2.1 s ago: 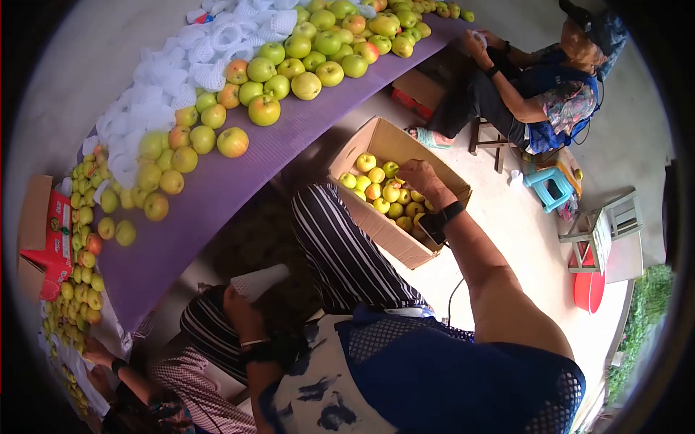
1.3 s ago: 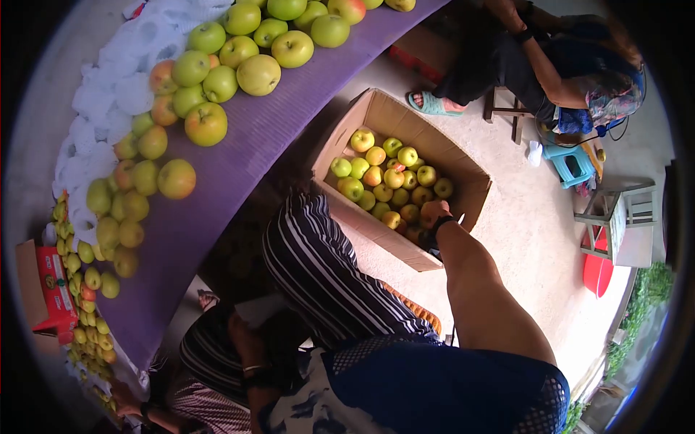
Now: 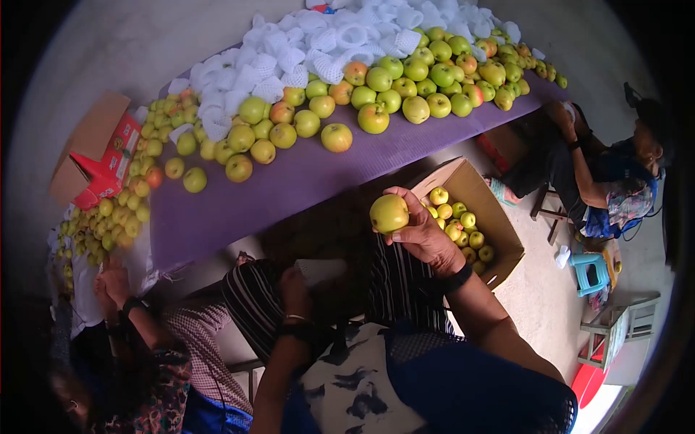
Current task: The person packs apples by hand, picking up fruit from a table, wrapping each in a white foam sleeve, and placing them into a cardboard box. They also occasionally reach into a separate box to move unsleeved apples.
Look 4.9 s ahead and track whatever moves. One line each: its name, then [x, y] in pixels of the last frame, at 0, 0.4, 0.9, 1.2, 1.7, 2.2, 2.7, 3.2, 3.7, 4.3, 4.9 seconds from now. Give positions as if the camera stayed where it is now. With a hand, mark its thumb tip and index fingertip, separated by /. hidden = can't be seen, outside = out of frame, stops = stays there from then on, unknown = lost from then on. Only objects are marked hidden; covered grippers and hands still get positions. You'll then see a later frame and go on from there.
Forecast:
yellow apple with orange blush: [389, 214] [312, 248] [314, 255] [313, 261] [316, 263] [322, 259] [324, 265] [323, 260] [307, 258] [309, 259] [304, 263]
white foam net sleeve: [319, 271] [304, 269] [303, 265] [302, 264] [305, 261] [311, 258] [315, 261] [314, 258] stops
left hand: [302, 271]/[301, 267] [293, 267]/[292, 267] [299, 263]/[294, 265] [300, 262]/[296, 266] [305, 263]/[302, 261] [308, 265]/[306, 264] [311, 267]/[309, 268] [321, 270]/[312, 268] [304, 264]/[299, 256] [307, 265]/[297, 258] [308, 266]/[300, 252]
right hand: [395, 238]/[387, 193] [320, 261]/[308, 234] [321, 264]/[310, 240] [320, 270]/[307, 253] [320, 267]/[311, 263] [321, 273]/[320, 248] [322, 275]/[326, 257] [324, 269]/[323, 246] [323, 259]/[323, 239] [325, 252]/[324, 246] [327, 245]/[324, 239]

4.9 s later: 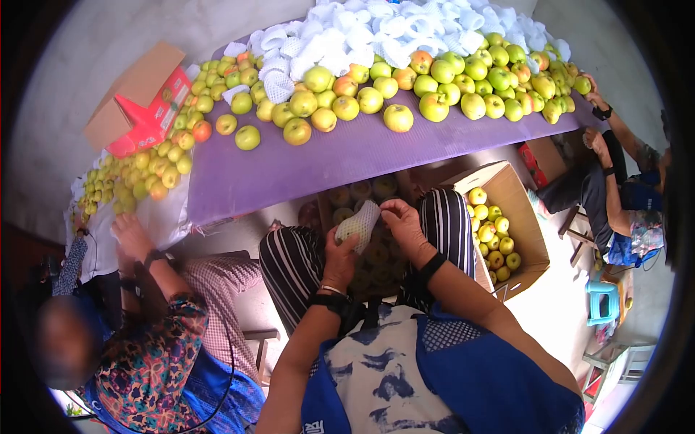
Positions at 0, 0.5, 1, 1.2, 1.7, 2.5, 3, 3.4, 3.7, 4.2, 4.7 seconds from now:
yellow apple with orange blush: [351, 233] [356, 237] [360, 238] [364, 236] [355, 233] [351, 230] [363, 236] [365, 239] [360, 231] [366, 226] [353, 234]
white foam net sleeve: [357, 227] [362, 231] [366, 231] [369, 231] [354, 231] [350, 231] [359, 238] [364, 241] [359, 234] [366, 228] [353, 236]
left hand: [355, 236]/[347, 223] [356, 237]/[353, 226] [358, 239]/[354, 227] [360, 238]/[356, 224] [355, 236]/[347, 227] [337, 235]/[347, 216] [350, 237]/[354, 221] [350, 243]/[353, 223] [343, 238]/[346, 219] [347, 232]/[355, 216] [334, 230]/[352, 220]
right hand: [377, 218]/[374, 213] [377, 214]/[379, 213] [373, 221]/[372, 218] [375, 220]/[372, 216] [364, 239]/[358, 233] [369, 232]/[372, 224] [371, 227]/[370, 217] [378, 217]/[373, 223] [375, 225]/[371, 225] [386, 211]/[378, 212] [375, 230]/[375, 220]

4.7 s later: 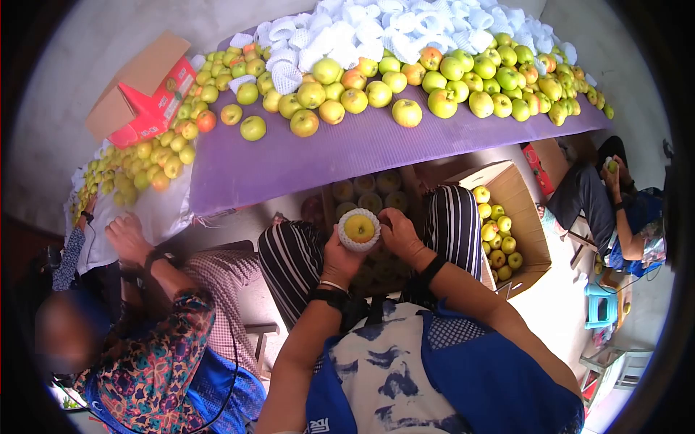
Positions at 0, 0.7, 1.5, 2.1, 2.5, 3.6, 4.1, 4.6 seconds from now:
yellow apple with orange blush: [359, 228] [392, 202] hidden hidden hidden hidden hidden hidden
white foam net sleeve: [359, 230] [388, 204] hidden hidden hidden hidden hidden hidden
left hand: [340, 224]/[359, 214] [315, 236]/[330, 236] [320, 228]/[332, 228] [333, 224]/[346, 227] [338, 224]/[352, 226] [334, 225]/[343, 232] [353, 225]/[361, 233] [356, 222]/[364, 230]
right hand: [382, 225]/[381, 214] [379, 214]/[389, 190] [352, 242]/[357, 235] [352, 245]/[356, 243] [352, 247]/[357, 243] [374, 198]/[375, 193] [506, 157]/[502, 153] [404, 75]/[406, 65]

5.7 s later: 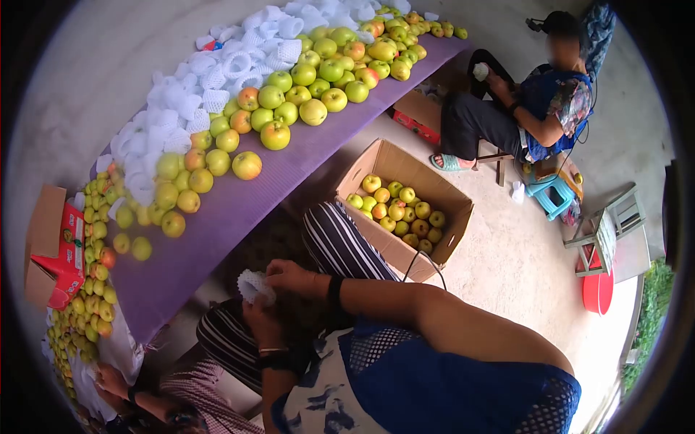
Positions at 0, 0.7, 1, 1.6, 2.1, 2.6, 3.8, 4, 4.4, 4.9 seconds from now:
white foam net sleeve: [256, 288] [269, 282] [269, 282] [274, 290] [263, 301] [244, 315] hidden hidden [295, 319] [295, 319]
open brown cardboard box: [404, 209] [404, 209] [404, 209] [404, 209] [404, 209] [404, 209] [405, 210] [404, 219] [399, 225] [399, 225]
left hand: [268, 297]/[261, 289] [262, 297]/[259, 288] [269, 296]/[262, 293] [258, 292]/[270, 289] [259, 292]/[258, 289] [240, 303]/[254, 312] [257, 293]/[267, 302] [258, 293]/[267, 304] [265, 288]/[272, 298] [272, 288]/[280, 297]
right hand: [267, 284]/[264, 280] [274, 284]/[271, 276] [283, 270]/[283, 261] [284, 274]/[273, 272] [273, 316]/[261, 306] [282, 321]/[281, 316] [406, 263]/[405, 261] [399, 279]/[398, 279] [412, 239]/[424, 233] [415, 234]/[422, 239]

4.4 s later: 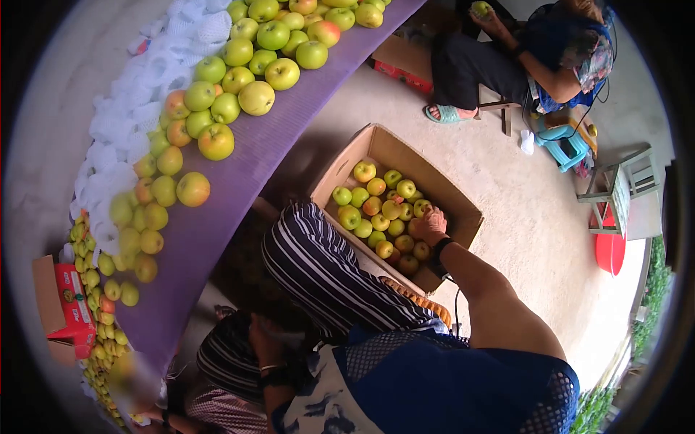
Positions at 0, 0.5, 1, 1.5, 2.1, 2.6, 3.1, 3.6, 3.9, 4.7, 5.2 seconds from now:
white foam net sleeve: [289, 339] [290, 336] [291, 334] [289, 330] [263, 328] [250, 329] [253, 327] [265, 346] [285, 340] hidden hidden
yellow-green apple: hidden hidden [426, 207] [364, 209] [164, 333] [138, 322] [129, 321] stops
yellow-green apple: hidden hidden hidden hidden [139, 318] [122, 307] [117, 308] [118, 302] stops
green apple with faint blush: hidden hidden hidden hidden hidden hidden hidden hidden hidden [347, 210] [372, 212]
left hand: [252, 312]/[261, 321] [259, 309]/[270, 317] [265, 305]/[274, 312] [263, 303]/[275, 312] [242, 308]/[254, 313] [234, 315]/[245, 313] [237, 311]/[245, 312] [235, 321]/[242, 330] [248, 314]/[258, 319] [265, 312]/[271, 308] [275, 310]/[277, 304]
right hand: [411, 219]/[425, 209] [415, 207]/[423, 209] [421, 199]/[422, 203] [358, 245]/[338, 217] [155, 369]/[138, 354] [130, 353]/[121, 336] [120, 345]/[109, 335] [186, 275]/[176, 262] [413, 196]/[413, 191] [349, 220]/[342, 214] [372, 225]/[376, 203]

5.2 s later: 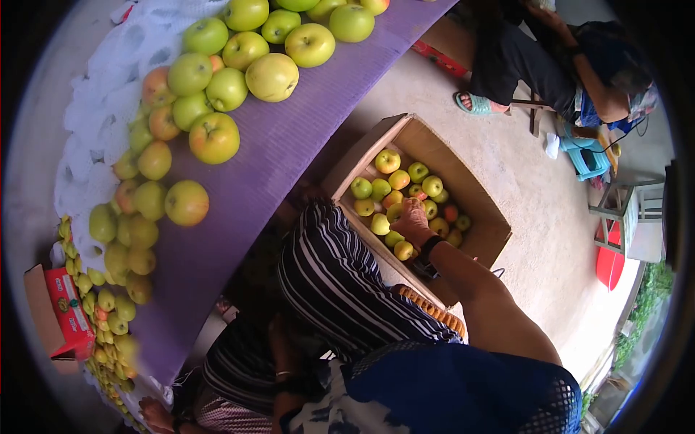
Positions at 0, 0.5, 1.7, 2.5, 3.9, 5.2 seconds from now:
white foam net sleeve: hidden hidden [298, 340] [272, 350] [281, 359] hidden
green apple with faint blush: [396, 214] [404, 217] [325, 312] [145, 358] [129, 335] [129, 335]
left hand: [286, 321]/[287, 312] [280, 310]/[289, 309] [274, 317]/[283, 321] [252, 336]/[265, 337] [246, 339]/[256, 341] [274, 322]/[285, 315]
right hand: [395, 229]/[401, 202] [402, 229]/[406, 204] [338, 368]/[302, 324] [159, 375]/[138, 361] [167, 376]/[140, 370] [358, 197]/[366, 179]

